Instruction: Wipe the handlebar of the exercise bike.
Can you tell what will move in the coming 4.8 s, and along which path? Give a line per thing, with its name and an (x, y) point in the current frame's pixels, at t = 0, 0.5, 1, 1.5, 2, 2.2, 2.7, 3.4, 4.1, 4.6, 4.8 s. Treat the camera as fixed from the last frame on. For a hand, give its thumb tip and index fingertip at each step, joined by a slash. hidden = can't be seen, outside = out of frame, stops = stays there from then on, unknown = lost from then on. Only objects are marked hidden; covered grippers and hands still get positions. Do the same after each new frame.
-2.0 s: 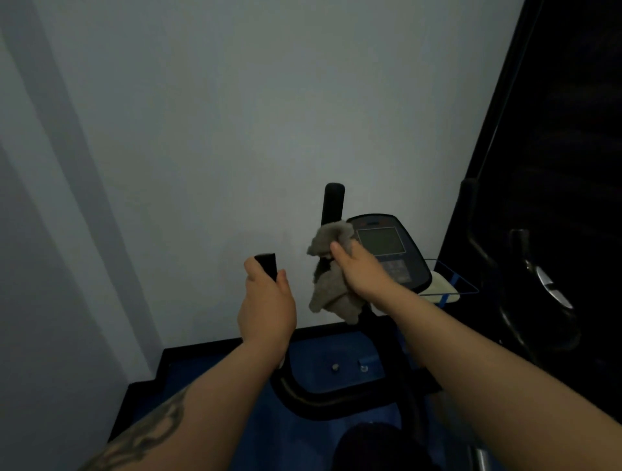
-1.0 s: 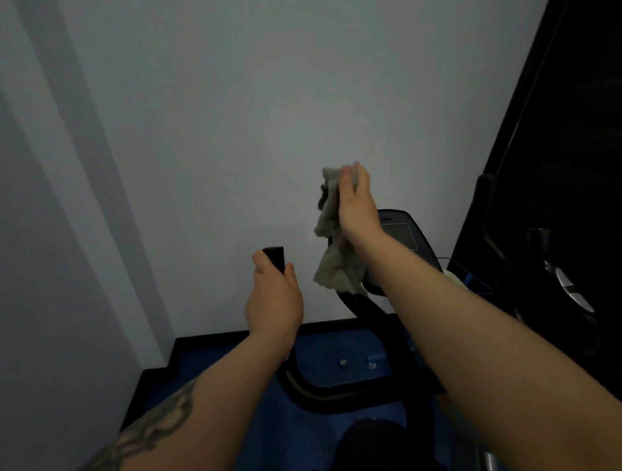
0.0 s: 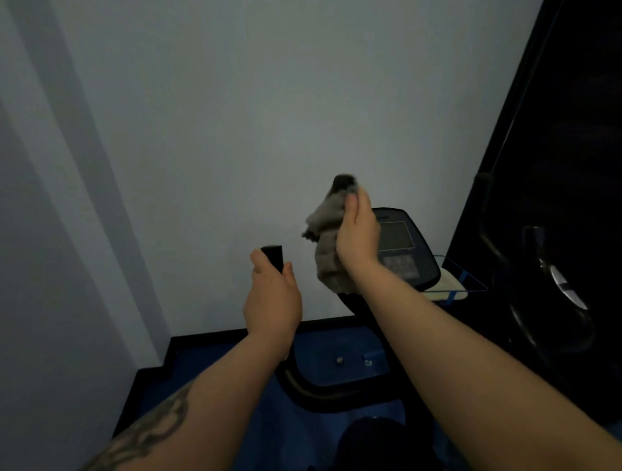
gray cleaning cloth: (328, 238) (328, 260) (352, 309) (382, 348) (361, 359) (315, 398) (315, 402) (306, 398) (384, 348) (408, 339) (443, 345)
left hand: (285, 260)/(270, 257) (284, 260)/(268, 255) (284, 260)/(264, 254) (286, 290)/(258, 260) (285, 300)/(265, 277) (285, 300)/(264, 278) (285, 301)/(263, 279) (286, 303)/(263, 274) (339, 337)/(342, 340) (330, 349)/(330, 369) (330, 350)/(328, 368)
right hand: (350, 195)/(340, 190) (323, 246)/(338, 231) (340, 306)/(344, 304) (378, 359)/(384, 303) (358, 397)/(361, 383) (305, 385)/(327, 395) (309, 386)/(330, 380) (305, 410)/(322, 404) (398, 348)/(394, 341) (419, 344)/(412, 350) (434, 368)/(419, 370)

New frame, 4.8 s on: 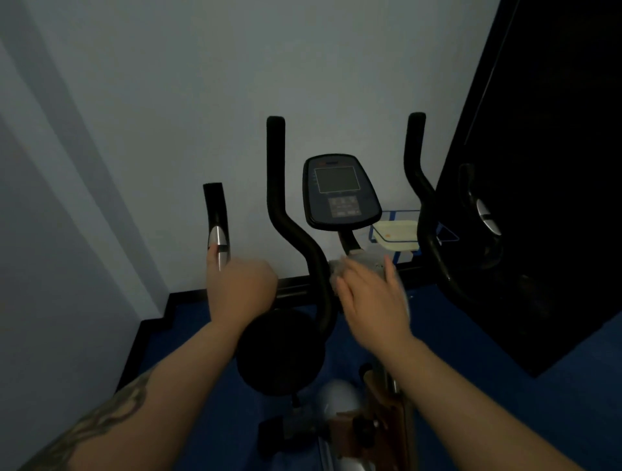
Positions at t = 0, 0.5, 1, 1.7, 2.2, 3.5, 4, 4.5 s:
gray cleaning cloth: (356, 260) (332, 260) (372, 283) (386, 308) (398, 262) (366, 276) (352, 280) (345, 264)
left hand: (262, 268)/(265, 285) (268, 260)/(279, 275) (309, 286)/(298, 275) (389, 288)/(374, 291) (398, 227)/(386, 226) (370, 261)/(367, 246) (272, 239)/(269, 220) (254, 255)/(255, 243)
right hand: (344, 277)/(338, 283) (342, 256)/(342, 275) (376, 273)/(377, 262) (389, 266)/(394, 231) (398, 216)/(421, 196) (378, 270)/(380, 245) (362, 275)/(366, 255) (358, 252)/(355, 255)

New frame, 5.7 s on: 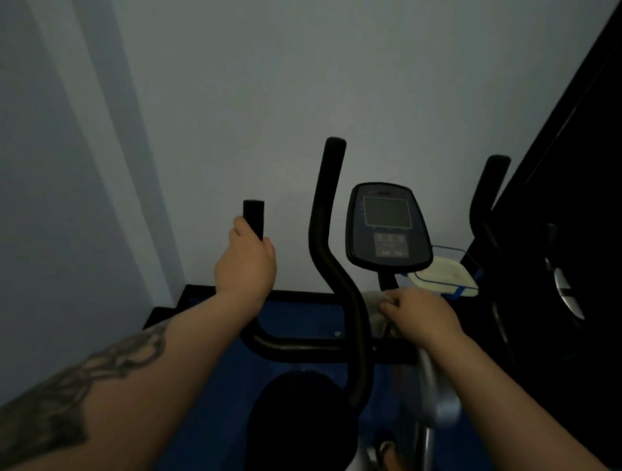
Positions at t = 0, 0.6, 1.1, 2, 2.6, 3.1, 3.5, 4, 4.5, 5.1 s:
gray cleaning cloth: (377, 309) (363, 234) (378, 216) (352, 233) (391, 208) (360, 205) (404, 207) (396, 315) (415, 339) (409, 327)
left hand: (262, 235)/(237, 218) (263, 237)/(237, 220) (262, 236)/(238, 221) (263, 235)/(237, 221) (263, 236)/(242, 228) (263, 236)/(243, 229) (262, 236)/(241, 229) (264, 235)/(240, 219) (265, 317)/(233, 274) (276, 327)/(283, 302)
right hand: (386, 301)/(386, 303) (364, 244)/(366, 214) (378, 214)/(386, 190) (349, 246)/(352, 212) (374, 216)/(397, 195) (355, 220)/(365, 191) (395, 213)/(420, 202) (407, 319)/(395, 299) (411, 378)/(432, 331) (417, 335)/(426, 307)

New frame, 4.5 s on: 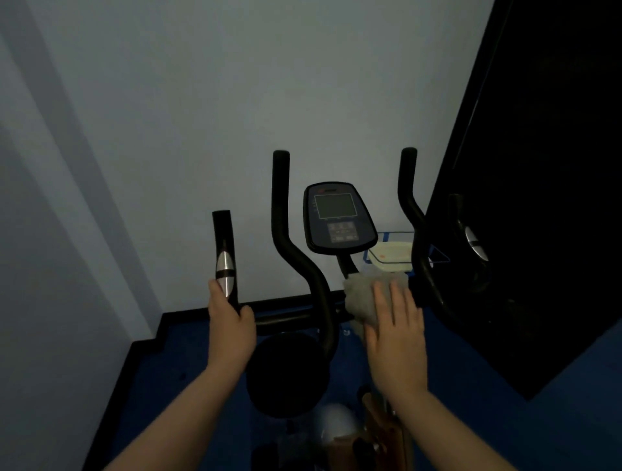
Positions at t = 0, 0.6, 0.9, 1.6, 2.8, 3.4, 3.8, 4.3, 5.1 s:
gray cleaning cloth: (367, 296) (362, 289) (364, 297) (286, 333) (282, 336) (281, 360) (306, 340) (295, 352) (304, 357)
left hand: (247, 304)/(213, 274) (256, 304)/(259, 284) (262, 328)/(281, 325) (257, 327)/(278, 324) (254, 329)/(278, 334) (247, 322)/(281, 335) (280, 317)/(294, 339) (272, 319)/(282, 346) (269, 319)/(284, 340)
right hand: (369, 326)/(378, 288) (368, 293)/(372, 271) (370, 310)/(376, 279) (304, 332)/(291, 305) (273, 354)/(278, 340) (265, 386)/(269, 359) (308, 338)/(312, 314) (298, 328)/(300, 323) (318, 331)/(318, 344)

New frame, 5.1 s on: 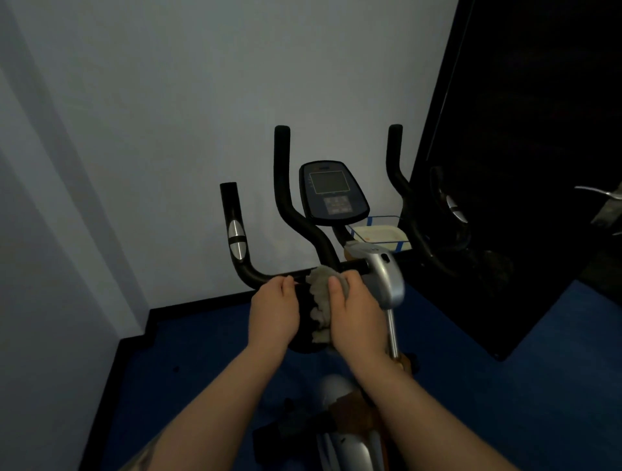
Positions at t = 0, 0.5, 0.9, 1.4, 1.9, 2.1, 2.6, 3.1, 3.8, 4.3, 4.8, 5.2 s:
gray cleaning cloth: (322, 299) (324, 291) (320, 290) (325, 313) (324, 309) (321, 293) (318, 246) (328, 250) (340, 244) (319, 261) (366, 218) (328, 246)
left hand: (286, 273)/(299, 292) (287, 273)/(297, 296) (287, 273)/(298, 295) (287, 273)/(299, 296) (286, 273)/(300, 291) (286, 274)/(297, 296) (281, 235)/(290, 238) (273, 277)/(272, 285) (280, 263)/(274, 282) (282, 262)/(289, 267) (284, 262)/(290, 269) (277, 269)/(274, 280)
right hand: (333, 275)/(332, 289) (328, 277)/(331, 282) (321, 280)/(328, 290) (327, 301)/(333, 314) (324, 297)/(332, 306) (324, 278)/(330, 289) (326, 247)/(323, 236) (333, 258)/(322, 244) (340, 246)/(333, 241) (320, 258)/(316, 264) (363, 216)/(370, 205) (332, 250)/(327, 240)

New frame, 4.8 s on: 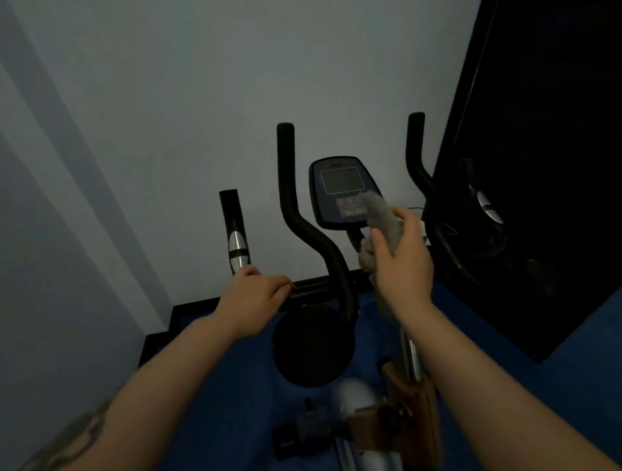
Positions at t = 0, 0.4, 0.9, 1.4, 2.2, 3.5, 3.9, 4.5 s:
gray cleaning cloth: (379, 228) (336, 259) (332, 242) (338, 243) (337, 244) (280, 297) (270, 298) (261, 301)
left hand: (289, 278)/(297, 283) (282, 284)/(279, 296) (273, 307)/(274, 304) (273, 303)/(277, 304) (279, 292)/(279, 302) (248, 251)/(239, 223) stops
right hand: (376, 227)/(384, 213) (341, 264)/(336, 252) (343, 245)/(343, 243) (345, 252)/(343, 247) (342, 253)/(347, 238) (277, 296)/(273, 286) (269, 297)/(282, 300) (245, 283)/(256, 293)

